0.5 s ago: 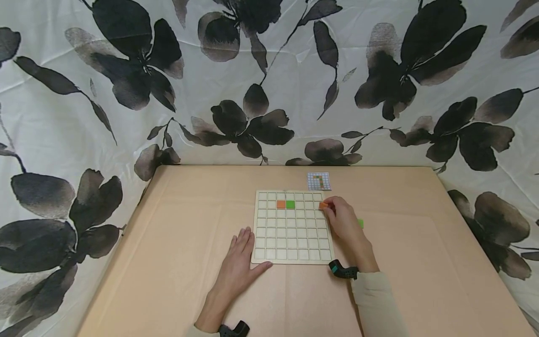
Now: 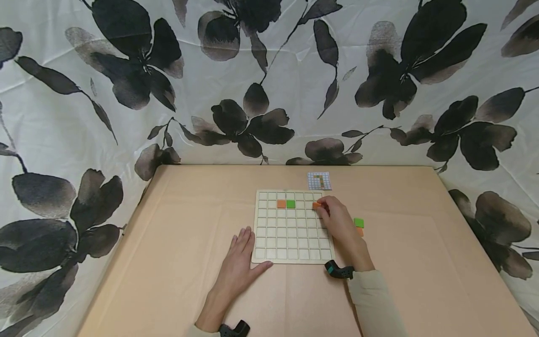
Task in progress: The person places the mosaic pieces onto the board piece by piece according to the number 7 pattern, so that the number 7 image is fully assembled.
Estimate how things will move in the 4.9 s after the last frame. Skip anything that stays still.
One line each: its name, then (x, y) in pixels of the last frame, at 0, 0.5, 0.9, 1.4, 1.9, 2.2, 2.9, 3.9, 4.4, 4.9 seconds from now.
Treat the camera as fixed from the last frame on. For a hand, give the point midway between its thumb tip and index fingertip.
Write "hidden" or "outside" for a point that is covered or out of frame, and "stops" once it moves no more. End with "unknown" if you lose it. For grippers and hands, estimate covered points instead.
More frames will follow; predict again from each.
orange mosaic tile: (317, 206) (311, 206) (307, 205) (302, 204) stops
right hand: (316, 207) (310, 205) (306, 204) (301, 204) (300, 205) (299, 207) (299, 206) (300, 206) (302, 207) (305, 207)

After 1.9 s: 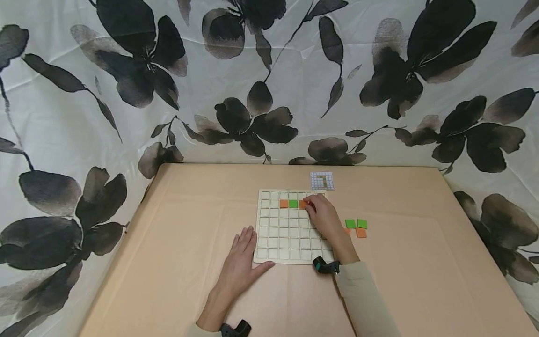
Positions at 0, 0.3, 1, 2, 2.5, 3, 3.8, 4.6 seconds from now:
right hand: (303, 205) (302, 206) (302, 205) (303, 206) (305, 206) (308, 207) (317, 205) (328, 202)

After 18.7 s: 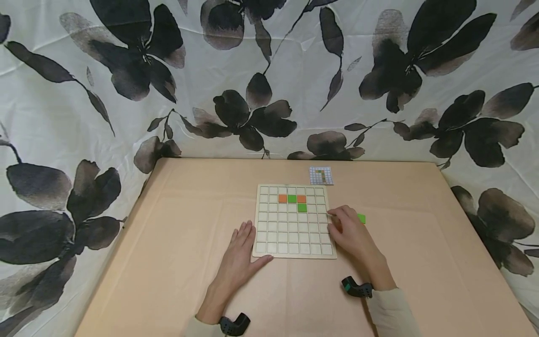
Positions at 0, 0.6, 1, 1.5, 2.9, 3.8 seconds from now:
right hand: (328, 220) (337, 224) (340, 227) (340, 227) (339, 224) (337, 223)

